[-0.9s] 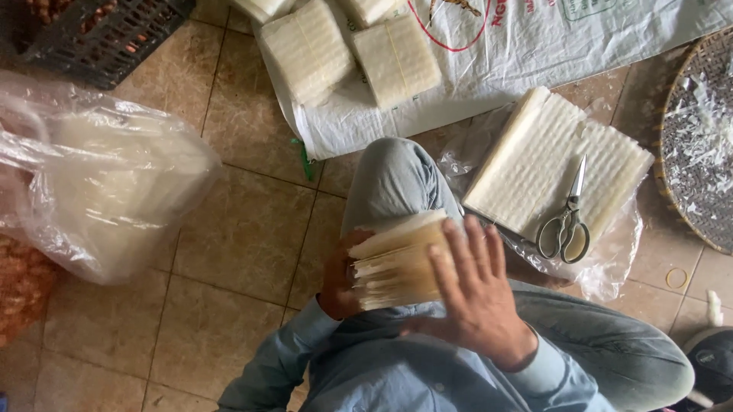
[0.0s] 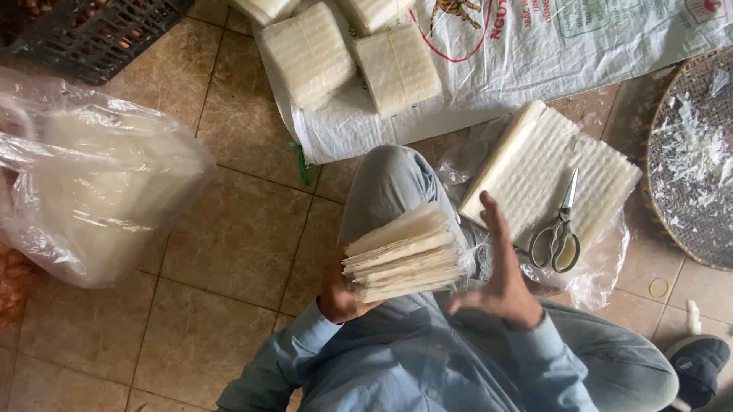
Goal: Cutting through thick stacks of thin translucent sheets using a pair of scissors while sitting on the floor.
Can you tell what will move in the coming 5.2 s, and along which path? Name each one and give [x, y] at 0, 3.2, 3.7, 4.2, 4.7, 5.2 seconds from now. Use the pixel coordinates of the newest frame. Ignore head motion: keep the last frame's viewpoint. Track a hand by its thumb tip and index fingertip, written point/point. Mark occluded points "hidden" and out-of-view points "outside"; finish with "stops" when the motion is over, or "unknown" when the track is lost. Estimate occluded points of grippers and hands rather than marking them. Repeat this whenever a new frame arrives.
small stack of cut translucent sheets: [403, 254] hidden hidden [586, 302] [517, 301] [521, 302]
yellow rubber band: [659, 287] hidden hidden hidden hidden [504, 276]
right hand: [442, 318]/[494, 200] [579, 293]/[584, 286] [566, 293]/[569, 287] [553, 282]/[554, 269] [668, 314]/[644, 267] [560, 376]/[568, 308]

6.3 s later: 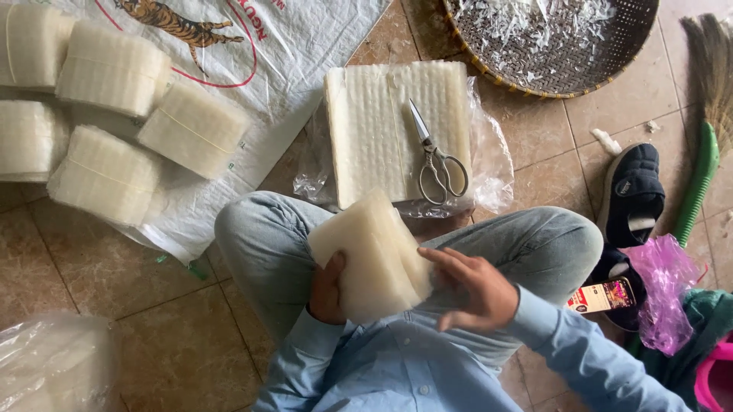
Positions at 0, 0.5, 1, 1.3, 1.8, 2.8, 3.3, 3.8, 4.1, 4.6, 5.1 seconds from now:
small stack of cut translucent sheets: [370, 259] [371, 248] [369, 251] [357, 266] [344, 300] [328, 289] [285, 348] [312, 304] [329, 246] [150, 16] outside
metal scissors: [433, 153] [433, 153] [433, 153] [433, 153] [433, 153] [433, 153] [433, 153] [433, 153] [433, 153] [433, 153] [433, 179]
yellow rubber band: hidden [397, 278] [377, 272] [364, 268] hidden hidden hidden hidden hidden hidden hidden
left hand: [342, 248]/[348, 240] [362, 258]/[338, 236] [379, 282]/[341, 252] [362, 292]/[328, 254] [326, 313]/[303, 281] [281, 359]/[254, 300] [304, 370]/[265, 307] [324, 323]/[278, 273] [313, 275]/[272, 227] [128, 40]/[133, 45] outside/[79, 26]
right hand: [443, 329]/[421, 247] [404, 389]/[389, 312] [377, 314]/[381, 268] [388, 303]/[412, 214] [374, 306]/[376, 254] [407, 267]/[394, 251] unknown

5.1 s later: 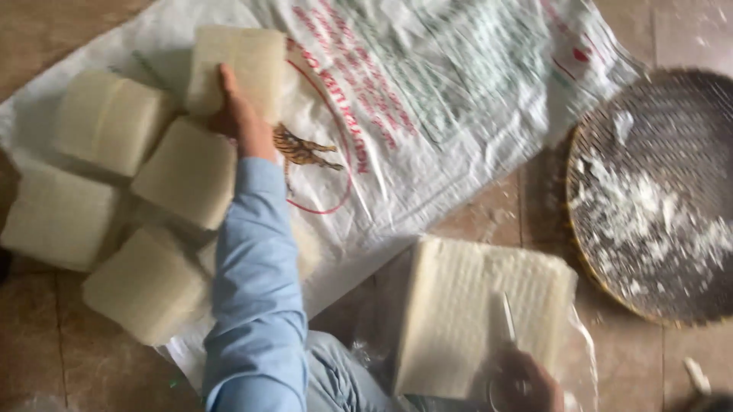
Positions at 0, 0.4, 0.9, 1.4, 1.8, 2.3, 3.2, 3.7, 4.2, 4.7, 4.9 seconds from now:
small stack of cut translucent sheets: [237, 76] [258, 78] stops
metal scissors: [512, 343] [499, 323] [551, 320] [584, 323] [575, 323] stops
stack of large translucent sheets: [486, 320] [486, 320] [491, 302] [495, 305] [491, 298] [513, 306] outside outside outside outside outside
yellow rubber band: hidden hidden hidden [474, 281] [475, 282] [487, 290] outside hidden hidden hidden outside
left hand: [220, 70]/[218, 99] [315, 140]/[305, 141] [415, 308]/[397, 282] [414, 306]/[396, 285] [416, 314]/[401, 286] [409, 299]/[390, 274] outside outside outside outside outside
right hand: [496, 375]/[501, 357] [501, 356]/[516, 338] [543, 340]/[567, 333] [560, 331]/[568, 330] [521, 338]/[539, 329] [564, 331]/[572, 320] outside outside outside outside outside/[378, 411]

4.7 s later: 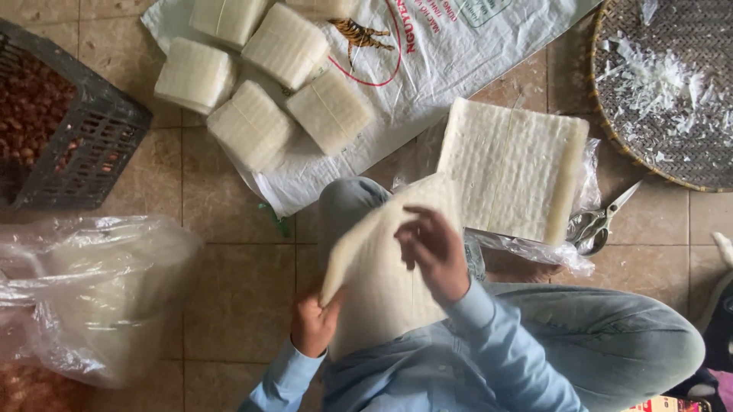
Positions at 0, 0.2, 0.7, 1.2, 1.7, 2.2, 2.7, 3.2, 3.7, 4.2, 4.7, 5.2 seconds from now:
stack of large translucent sheets: [389, 269] [395, 281] [397, 276] [381, 273] [370, 257] [365, 256] [373, 265] [379, 264] [384, 261] [384, 250] stops
yellow rubber band: hidden [411, 271] [426, 263] hidden hidden hidden hidden hidden hidden [431, 275] [439, 271] [446, 262]
left hand: [342, 294]/[342, 288] [344, 302]/[345, 284] [346, 300]/[345, 288] [340, 293]/[338, 284] [328, 288]/[325, 281] [324, 289]/[320, 279] [335, 289]/[322, 278] [342, 287]/[328, 277] [344, 284]/[315, 267] [428, 308]/[433, 282] [426, 296]/[433, 276] [419, 304]/[430, 272]
right hand: [401, 244]/[405, 208] [401, 195]/[403, 156] [430, 173]/[426, 155] [385, 186]/[421, 155] [398, 282]/[400, 276] [400, 315]/[400, 301] [432, 332]/[425, 313] [446, 324]/[440, 303] [458, 320]/[449, 307] [453, 320]/[444, 301] [458, 320]/[454, 293] [472, 316]/[469, 293]

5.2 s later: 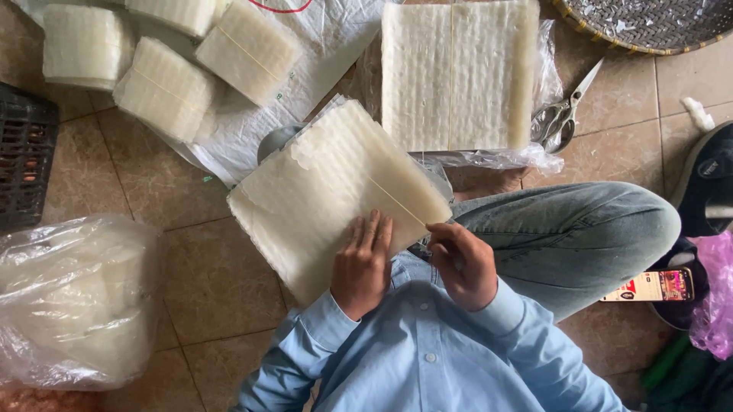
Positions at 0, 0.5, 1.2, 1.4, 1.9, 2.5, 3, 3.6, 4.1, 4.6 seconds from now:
stack of large translucent sheets: [338, 200] [341, 203] [336, 210] [335, 212] [337, 214] [348, 222] [378, 232] [412, 206] [506, 59] [448, 76]
yellow rubber band: [397, 203] [460, 192] hidden hidden hidden hidden hidden hidden hidden hidden
left hand: [385, 251]/[389, 217] [382, 255]/[392, 225] [381, 259]/[378, 244] [379, 258]/[377, 244] [377, 258]/[371, 246] [310, 231]/[285, 204] [318, 257]/[316, 244] [360, 218]/[368, 198] [445, 61]/[435, 31] [403, 67]/[393, 49]
right hand: [433, 252]/[425, 229] [475, 198]/[466, 183] [323, 75]/[306, 72] [289, 86]/[270, 85] [327, 121]/[316, 128] [340, 131]/[333, 134] [359, 140]/[346, 142] outside [655, 112]/[657, 105] [590, 87]/[593, 78]

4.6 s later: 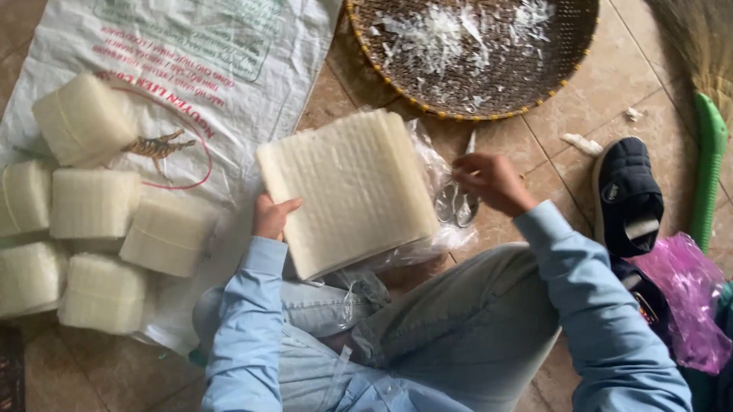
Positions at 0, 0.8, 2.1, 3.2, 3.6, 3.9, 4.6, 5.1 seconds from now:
stack of large translucent sheets: [350, 200] [350, 200] [353, 201] [343, 205] [342, 206] [340, 205] [335, 202] [333, 200]
left hand: [302, 204]/[289, 189] [309, 229]/[279, 213] [307, 218]/[290, 214] [308, 228]/[270, 204] [313, 231]/[302, 219] [308, 233]/[299, 223] [307, 236]/[301, 214] [310, 232]/[296, 225]
right hand: [456, 177]/[458, 164] [402, 204]/[412, 177] [410, 207]/[422, 180] [404, 199]/[411, 180] [408, 197]/[413, 185] [414, 185]/[420, 167] [470, 218]/[456, 200] [470, 206]/[472, 192]

